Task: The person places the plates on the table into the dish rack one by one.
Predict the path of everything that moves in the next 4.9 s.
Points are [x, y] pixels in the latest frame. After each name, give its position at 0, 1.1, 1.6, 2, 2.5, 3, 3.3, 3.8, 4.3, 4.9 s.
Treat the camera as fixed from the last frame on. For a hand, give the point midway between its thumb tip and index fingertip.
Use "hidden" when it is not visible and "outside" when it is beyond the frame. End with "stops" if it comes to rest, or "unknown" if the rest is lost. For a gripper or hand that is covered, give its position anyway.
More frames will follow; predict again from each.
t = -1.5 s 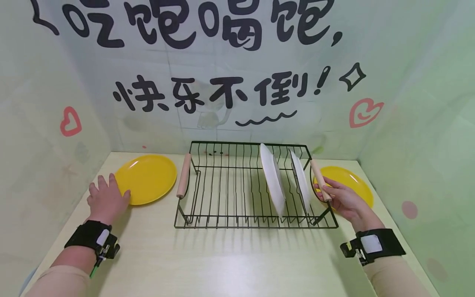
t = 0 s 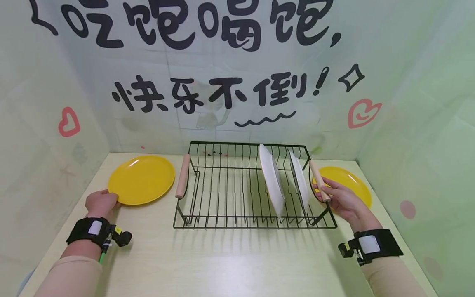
yellow plate: [142, 180] [135, 176] [143, 167] [163, 175] [192, 187] [200, 202] [202, 203] [205, 204] [207, 206] [214, 208]
left hand: [115, 194] [106, 190] [115, 177] unknown
right hand: [314, 180] [314, 180] [314, 180] [314, 180] [314, 180] [314, 181] [319, 175] [287, 178] [252, 199] [246, 197]

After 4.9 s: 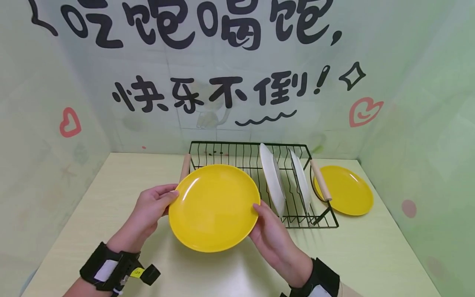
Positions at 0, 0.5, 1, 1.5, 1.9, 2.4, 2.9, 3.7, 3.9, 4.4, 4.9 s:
yellow plate: [215, 208] [219, 208] [226, 208] [226, 215] [224, 221] [231, 216] [241, 184] [245, 154] [247, 153] [250, 180] [253, 204]
left hand: [178, 186] [184, 190] [185, 187] [173, 172] [180, 169] [184, 170] stops
right hand: [246, 197] [253, 195] [259, 194] [260, 196] [256, 198] [257, 191] [265, 158] [249, 131] [247, 129] [226, 138] [229, 149]

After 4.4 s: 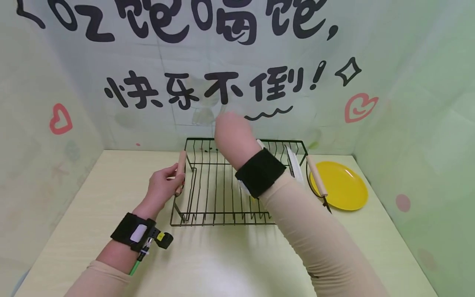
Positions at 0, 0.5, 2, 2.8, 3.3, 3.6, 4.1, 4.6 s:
yellow plate: [246, 176] [249, 201] hidden [232, 197] [234, 179] stops
right hand: [222, 135] [224, 146] [222, 156] [216, 162] [223, 148] [248, 133] [300, 145] [338, 164]

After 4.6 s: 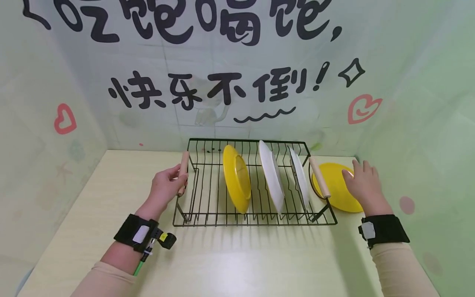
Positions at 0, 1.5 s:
right hand: [342, 165] [358, 193]

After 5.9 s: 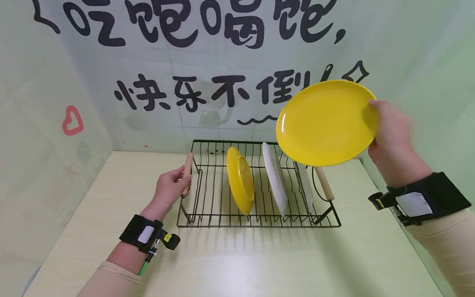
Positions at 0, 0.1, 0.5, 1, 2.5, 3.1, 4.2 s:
yellow plate: [327, 123] [316, 126] [278, 138] [238, 145] [215, 176] [210, 193] [203, 189]
right hand: [360, 99] [345, 100] [296, 111] [245, 112] [204, 144] [195, 152] [194, 160]

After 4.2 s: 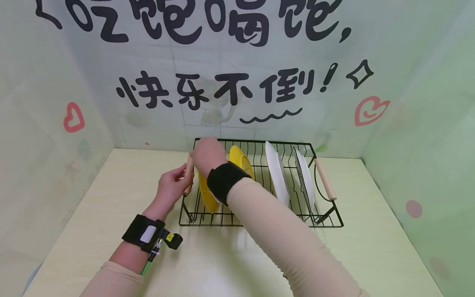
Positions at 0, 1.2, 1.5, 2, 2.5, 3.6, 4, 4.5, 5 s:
yellow plate: [206, 188] [214, 183] [212, 185] [215, 184] [219, 183] [210, 191] [210, 187] [217, 183] [220, 182]
right hand: [196, 159] [205, 155] [204, 159] [207, 155] [212, 155] [197, 157] [202, 158] [211, 153] [213, 152]

